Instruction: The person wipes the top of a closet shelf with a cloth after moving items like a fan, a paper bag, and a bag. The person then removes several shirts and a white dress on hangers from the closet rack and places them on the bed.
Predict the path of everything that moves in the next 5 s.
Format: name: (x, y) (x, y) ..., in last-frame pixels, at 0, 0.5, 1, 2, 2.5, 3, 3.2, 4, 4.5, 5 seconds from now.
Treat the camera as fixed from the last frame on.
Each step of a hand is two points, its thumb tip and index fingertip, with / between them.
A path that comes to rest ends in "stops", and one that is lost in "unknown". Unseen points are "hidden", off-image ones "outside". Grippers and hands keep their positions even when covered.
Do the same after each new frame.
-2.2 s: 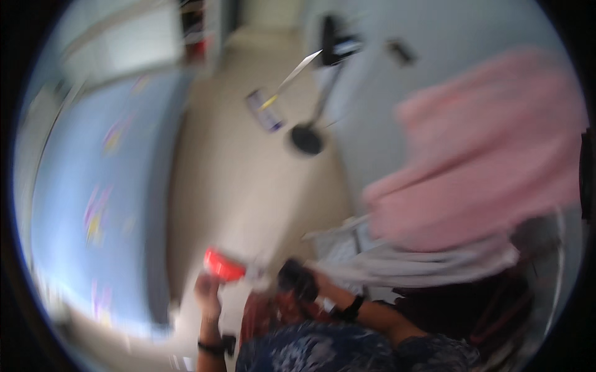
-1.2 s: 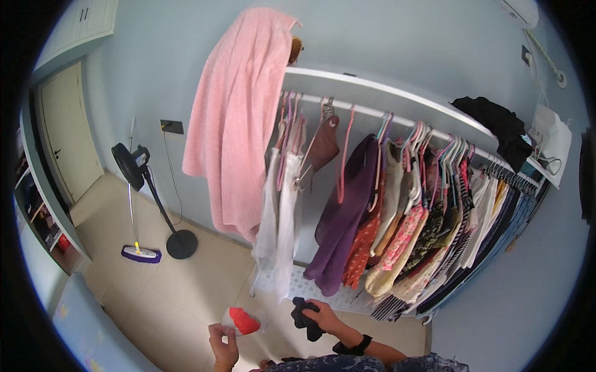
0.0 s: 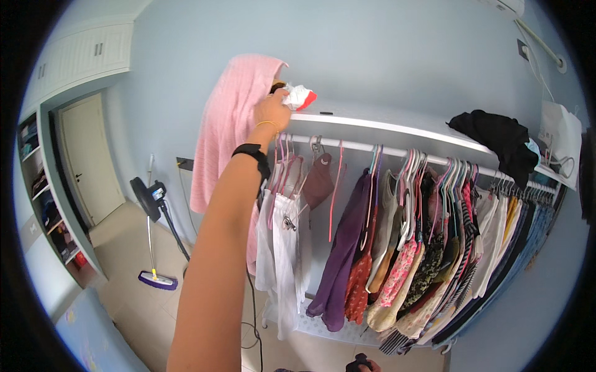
dark gray cleaning cloth: (359, 364) (379, 327) (410, 75) (387, 109) stops
white garments on hangers: (279, 246) (279, 246) (279, 246) (297, 236) (294, 232) (284, 230) (279, 249) outside hidden hidden
left hand: (285, 103)/(286, 94) (285, 161)/(281, 144) (285, 178)/(260, 162) (304, 173)/(303, 174) (301, 160)/(305, 164) (297, 157)/(299, 151) (305, 199)/(307, 189) (191, 366)/(194, 366) unknown
right hand: (362, 364)/(360, 360) (381, 324)/(385, 314) (401, 43)/(419, 51) (327, 195)/(336, 196) (308, 187)/(309, 183) (312, 185)/(310, 176) (307, 225)/(308, 211) outside/(251, 370) outside outside

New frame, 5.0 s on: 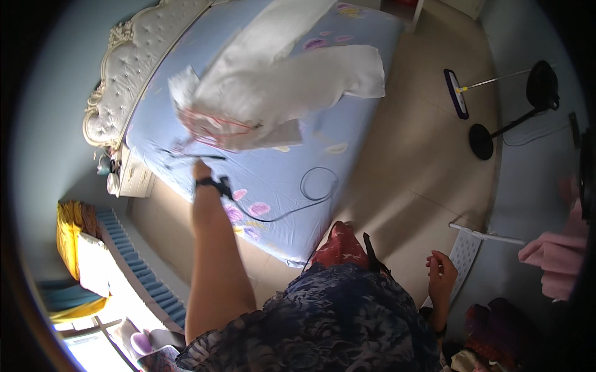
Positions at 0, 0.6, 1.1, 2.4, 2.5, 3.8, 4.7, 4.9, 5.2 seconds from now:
white garments on hangers: (265, 88) (441, 205) stops
bunch of purple, red and cream clothes on hangers: (498, 335) (498, 335) (498, 335) (509, 335) (511, 333) (508, 335) (398, 280) stops
left hand: (209, 165)/(200, 162) (439, 225)/(440, 218) unknown
right hand: (434, 260)/(433, 254) (430, 319)/(438, 309) outside unknown

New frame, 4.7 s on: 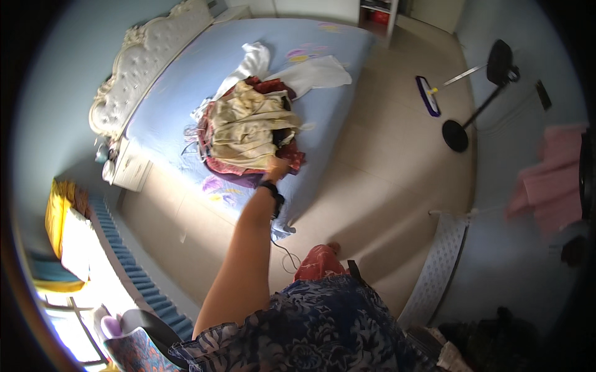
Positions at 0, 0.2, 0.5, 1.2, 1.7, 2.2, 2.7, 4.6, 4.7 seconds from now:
bunch of dark striped and floral shirts on hangers: (422, 318) (422, 318) (422, 318) hidden hidden hidden (512, 322) (314, 207) (314, 207)
left hand: (286, 159)/(277, 162) (404, 208)/(398, 192) (512, 334)/(523, 311) unknown

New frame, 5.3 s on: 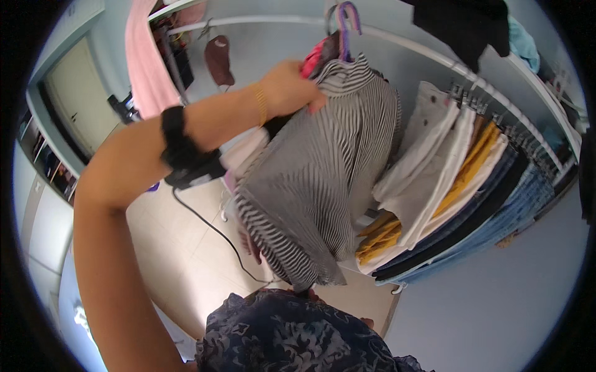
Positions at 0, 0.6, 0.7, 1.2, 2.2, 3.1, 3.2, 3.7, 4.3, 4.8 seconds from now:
bunch of pinstriped and pink shirts on hangers: (317, 172) (135, 264) (119, 274) (117, 332) (99, 270) stops
brown face mask on a clip: (219, 60) (219, 60) (219, 60) (219, 60) (219, 60) (212, 32) (211, 33) (138, 9) outside outside
left hand: (318, 102)/(313, 94) (88, 270)/(91, 267) (70, 293)/(76, 291) unknown
right hand: (356, 316)/(361, 317) (312, 267)/(314, 268) (309, 268)/(311, 269) (250, 278)/(252, 272) (338, 226)/(340, 221) (285, 177)/(288, 173) (287, 177)/(290, 173) (293, 181)/(293, 180) (293, 188)/(293, 186) (304, 153)/(304, 149)

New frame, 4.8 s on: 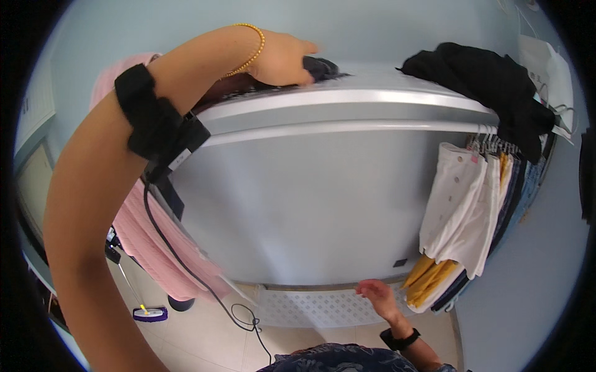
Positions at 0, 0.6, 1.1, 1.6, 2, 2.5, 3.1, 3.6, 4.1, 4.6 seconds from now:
dark gray cleaning cloth: (319, 69) (332, 315) (407, 268) (476, 133) (382, 135) (188, 145) (172, 152) (356, 137) (409, 115) (316, 82)
pink towel: (154, 232) (154, 232) (154, 232) (154, 232) (154, 232) (102, 194) (106, 177) (119, 179) (130, 209) (131, 208)
left hand: (312, 72)/(307, 51) (267, 283)/(297, 251) (342, 248)/(348, 241) (237, 286)/(241, 280) (226, 282)/(226, 276) (145, 253)/(137, 242) (144, 252)/(137, 237) (171, 257)/(167, 242) (191, 273)/(185, 257) (159, 324)/(153, 312)
right hand: (367, 290)/(364, 286) (391, 299)/(385, 288) (430, 257)/(416, 249) (455, 134)/(458, 125) (375, 126)/(375, 114) (178, 156)/(175, 151) (157, 158)/(154, 156) (342, 132)/(338, 117) (450, 86)/(427, 72) (350, 51)/(336, 37)

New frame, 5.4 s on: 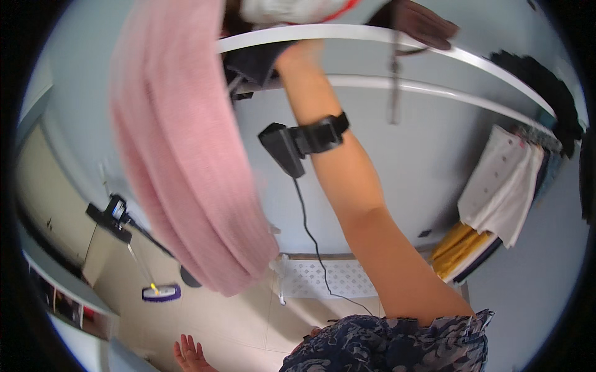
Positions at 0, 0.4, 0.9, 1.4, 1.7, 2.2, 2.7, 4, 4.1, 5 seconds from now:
dark gray cleaning cloth: (253, 61) (481, 85) (506, 94) (478, 86) (472, 182) (488, 243) (508, 288) (553, 148) (550, 146) (527, 128)
left hand: (186, 353)/(178, 342) (249, 293)/(241, 278) (323, 303)/(309, 291) (355, 271)/(340, 255) (402, 229)/(393, 206) (470, 219)/(472, 211) (535, 181)/(534, 160) (481, 109)/(477, 101) (483, 112)/(480, 102) (490, 111)/(495, 88)
right hand: outside (530, 72)/(520, 51) (538, 83)/(531, 67) (504, 74)/(493, 57) (504, 173)/(478, 166) (514, 229)/(495, 225) (505, 299)/(504, 294) (547, 163)/(547, 151) (526, 138)/(526, 128) (526, 137)/(530, 130)

